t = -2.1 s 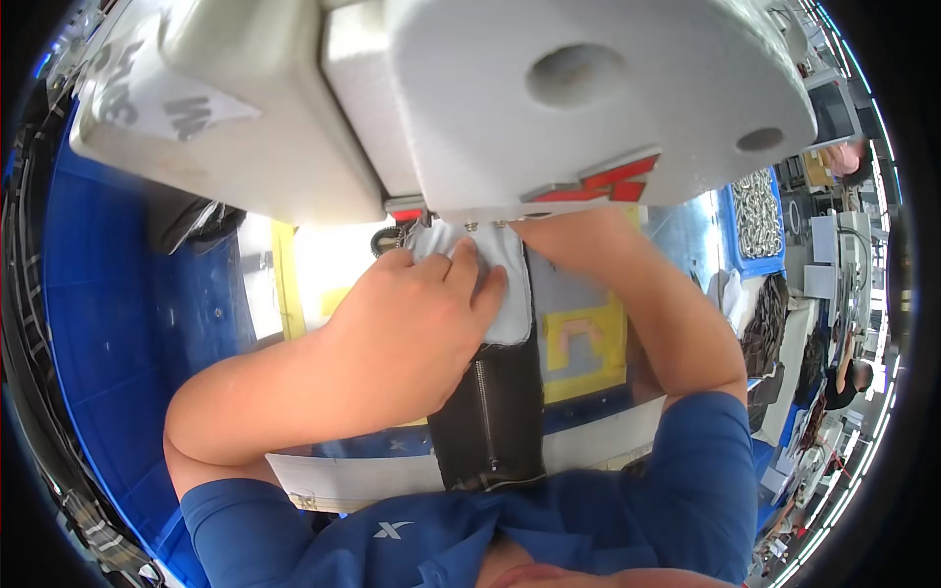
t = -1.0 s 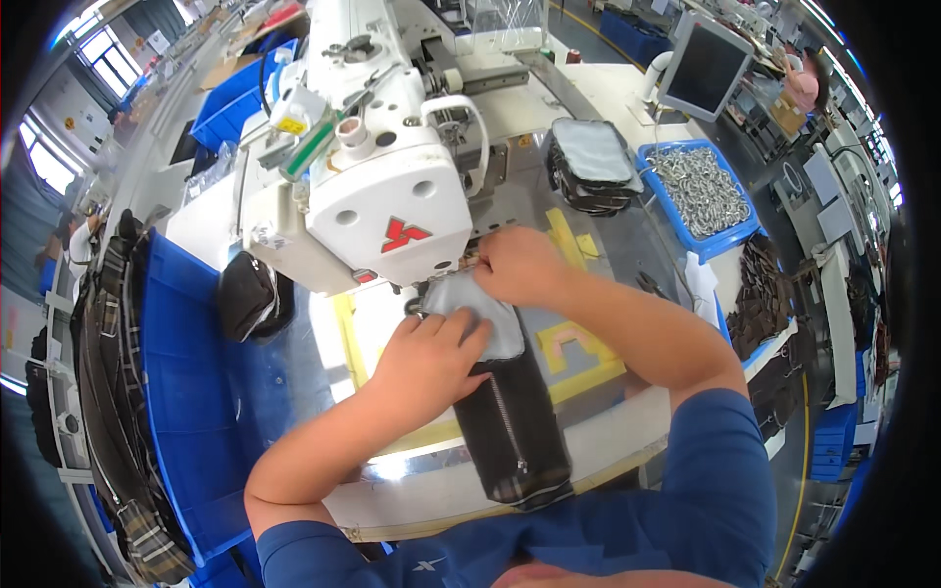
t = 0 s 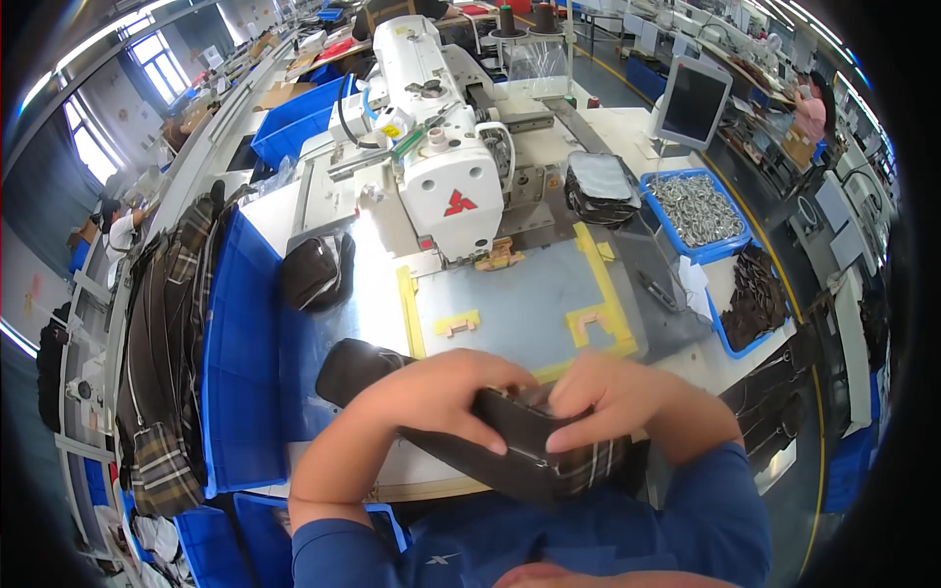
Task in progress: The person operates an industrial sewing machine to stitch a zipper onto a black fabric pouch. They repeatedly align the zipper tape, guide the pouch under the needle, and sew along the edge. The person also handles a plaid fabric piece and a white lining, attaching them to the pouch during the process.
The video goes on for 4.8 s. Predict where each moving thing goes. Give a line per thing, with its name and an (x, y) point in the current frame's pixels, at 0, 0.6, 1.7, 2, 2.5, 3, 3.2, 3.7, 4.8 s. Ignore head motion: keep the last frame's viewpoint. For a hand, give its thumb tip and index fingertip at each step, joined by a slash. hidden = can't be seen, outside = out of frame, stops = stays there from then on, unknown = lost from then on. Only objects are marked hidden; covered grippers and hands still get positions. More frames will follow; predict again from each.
black zippered pouch panel with plaid end: (463, 423) (489, 291) (489, 341) (511, 328) (526, 332) (530, 334) (529, 335) (527, 334) (520, 336)
left hand: (506, 449)/(532, 391) (481, 269)/(477, 225) (485, 297)/(484, 267) (518, 318)/(517, 291) (510, 343)/(520, 319) (508, 359)/(525, 325) (511, 355)/(524, 323) (498, 353)/(518, 346) (500, 360)/(511, 363)
right hand: (555, 447)/(574, 435) (523, 446)/(490, 402) (494, 293)/(483, 273) (519, 262)/(510, 246) (539, 325)/(528, 279) (530, 338)/(519, 287) (527, 331)/(518, 285) (515, 325)/(504, 287) (510, 331)/(500, 294)

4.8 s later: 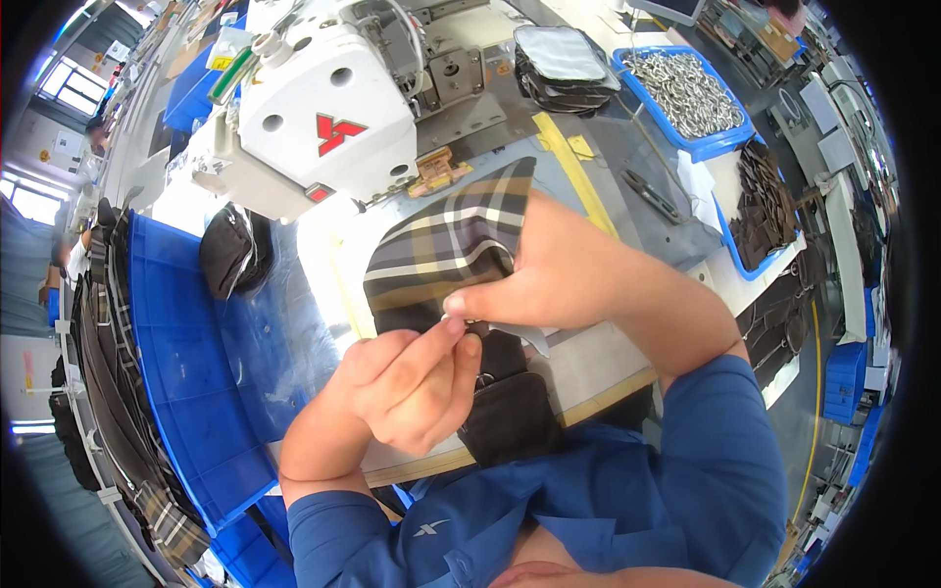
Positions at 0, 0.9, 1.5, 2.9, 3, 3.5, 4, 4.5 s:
black zippered pouch panel with plaid end: (470, 306) (468, 354) (474, 360) (453, 359) (452, 360) (445, 364) (450, 372) (459, 374)
left hand: (450, 338)/(465, 344) (439, 353)/(457, 365) (453, 368)/(470, 374) (427, 395)/(393, 366) (400, 400)/(363, 357) (398, 368)/(405, 338) (411, 370)/(416, 344) (424, 373)/(434, 356)
right hand: (452, 305)/(429, 250) (483, 298)/(475, 286) (487, 314)/(491, 305) (483, 344)/(470, 325) (483, 347)/(472, 328) (480, 363)/(470, 342) (480, 372)/(470, 350) (485, 374)/(472, 350)

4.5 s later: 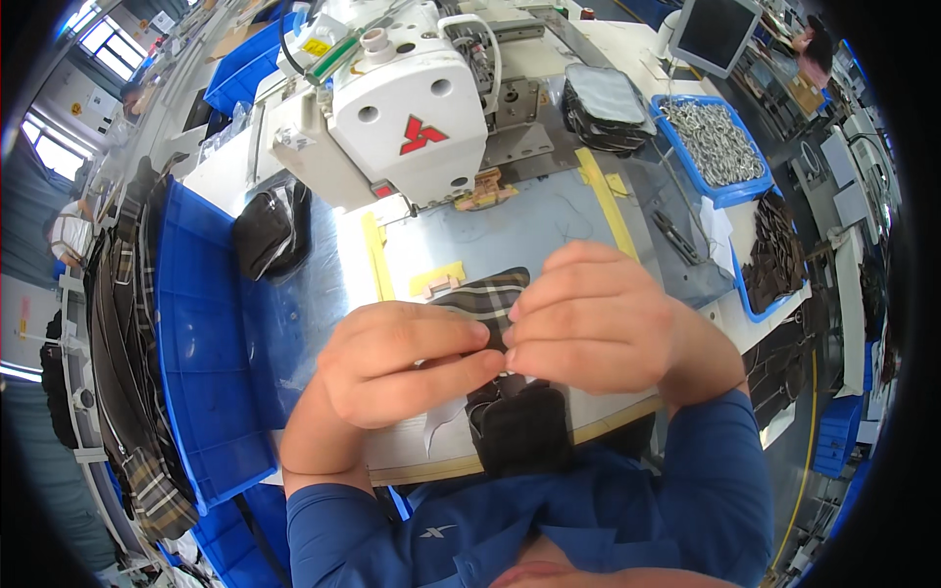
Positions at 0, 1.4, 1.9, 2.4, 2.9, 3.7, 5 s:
black zippered pouch panel with plaid end: (506, 370) (507, 371) (502, 352) (513, 338) (522, 330) (523, 312) (528, 307)
left hand: (471, 368)/(485, 352) (482, 340)/(498, 330) (487, 269)/(474, 251) (489, 219)/(485, 211) (503, 287)/(463, 214) (520, 317)/(495, 229) (515, 319)/(496, 235)
right hand: (529, 372)/(522, 348) (528, 362)/(529, 347) (507, 265)/(505, 242) (503, 221)/(491, 223) (503, 219)/(528, 220) (514, 267)/(506, 230) (513, 286)/(506, 236)

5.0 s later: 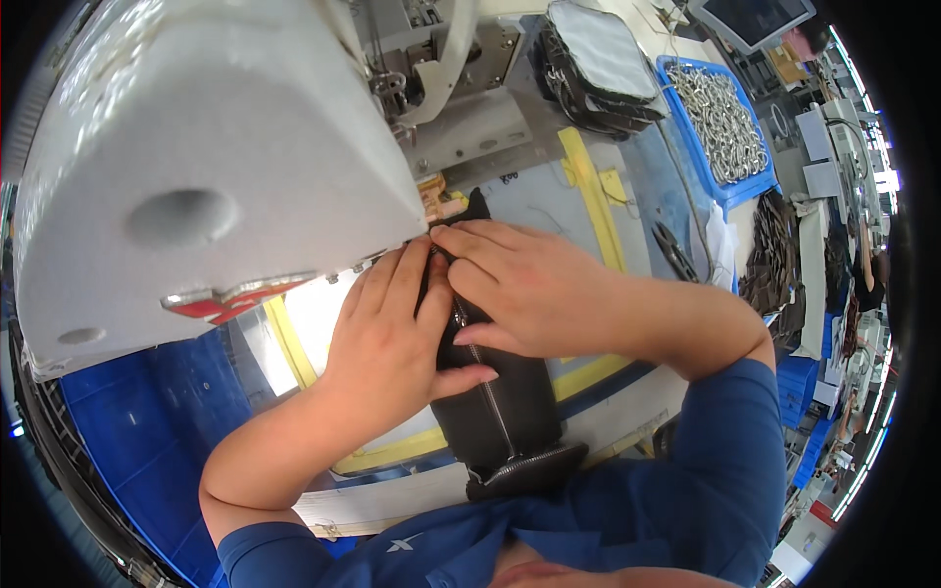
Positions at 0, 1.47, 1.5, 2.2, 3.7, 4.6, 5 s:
black zippered pouch panel with plaid end: (488, 367) (469, 366) (471, 369) (482, 373) (485, 363) (482, 369) (459, 382)
small dark brown fabric tab: hidden (740, 311) (739, 311) (443, 231) (430, 237) (430, 250) (404, 251)
left hand: (471, 369)/(439, 264) (444, 351)/(419, 250) (448, 353)/(420, 250) (482, 372)/(465, 301) (482, 377)/(465, 308) (453, 358)/(424, 269) (442, 354)/(398, 267)
right hand: (466, 337)/(454, 268) (739, 323)/(748, 305) (738, 324)/(747, 305) (466, 239)/(452, 227) (464, 269)/(453, 252) (469, 282)/(460, 262) (430, 276)/(446, 265)

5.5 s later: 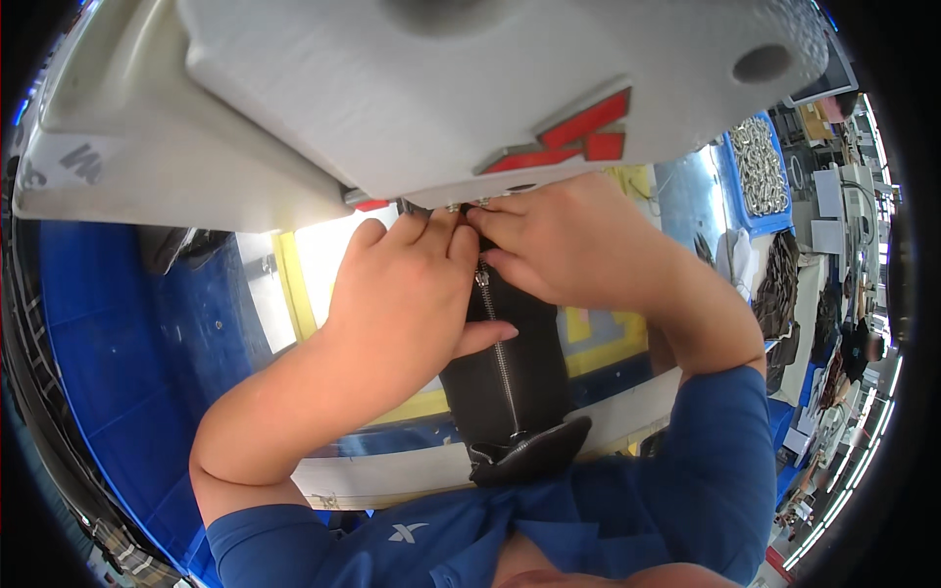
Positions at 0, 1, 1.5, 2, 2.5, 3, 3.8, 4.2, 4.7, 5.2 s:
black zippered pouch panel with plaid end: (501, 350) (505, 351) (516, 324) (525, 330) (533, 335) (535, 338) (535, 337) (534, 333) (530, 333) (503, 338)
small dark brown fabric tab: (465, 215) hidden hidden hidden hidden (511, 215) hidden hidden hidden hidden
silver metal D-ring: hidden hidden hidden (738, 161) (645, 168) (514, 227) (512, 201) hidden hidden hidden
left hand: (483, 336)/(455, 231) (482, 335)/(459, 224) (492, 322)/(482, 224) (501, 324)/(492, 228) (514, 328)/(513, 252) (519, 329)/(514, 239) (509, 328)/(505, 225) (511, 324)/(506, 220) (506, 312)/(497, 221) (489, 296)/(462, 222)
right hand: (498, 255)/(500, 233) (507, 254)/(492, 223) (673, 170)/(664, 146) (738, 166)/(742, 164) (660, 171)/(647, 156) (544, 225)/(526, 216) (524, 197)/(526, 188) (537, 232)/(524, 206) (528, 225)/(522, 203) (500, 218)/(494, 207)

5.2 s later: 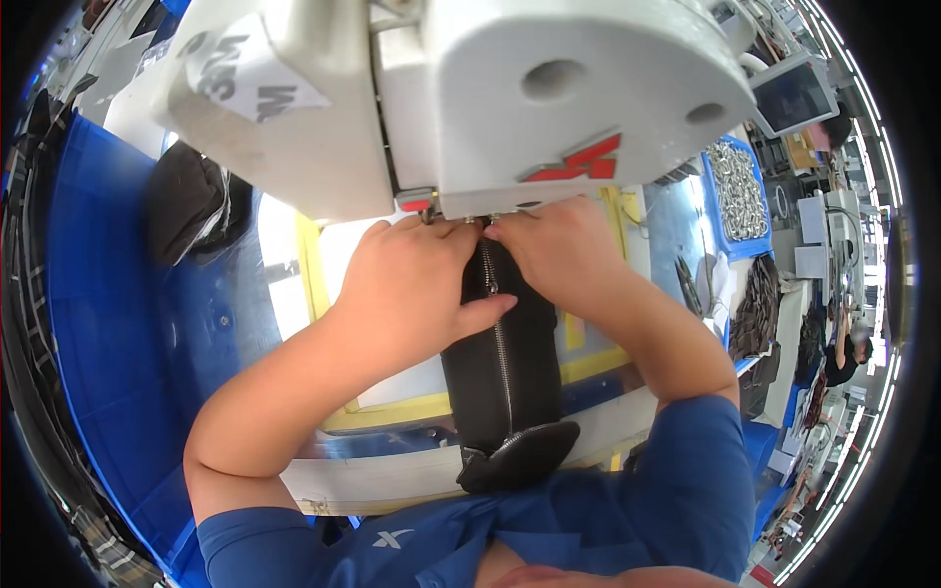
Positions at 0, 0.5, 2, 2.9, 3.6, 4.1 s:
left hand: (490, 306)/(468, 239) (490, 308)/(464, 235) (494, 366)/(462, 232) (491, 348)/(459, 220) (495, 351)/(457, 220) (449, 341)/(456, 214)
right hand: (502, 237)/(497, 228) (506, 251)/(500, 242) (484, 300)/(493, 220) (483, 297)/(490, 214) (484, 299)/(488, 217) (483, 345)/(496, 328)

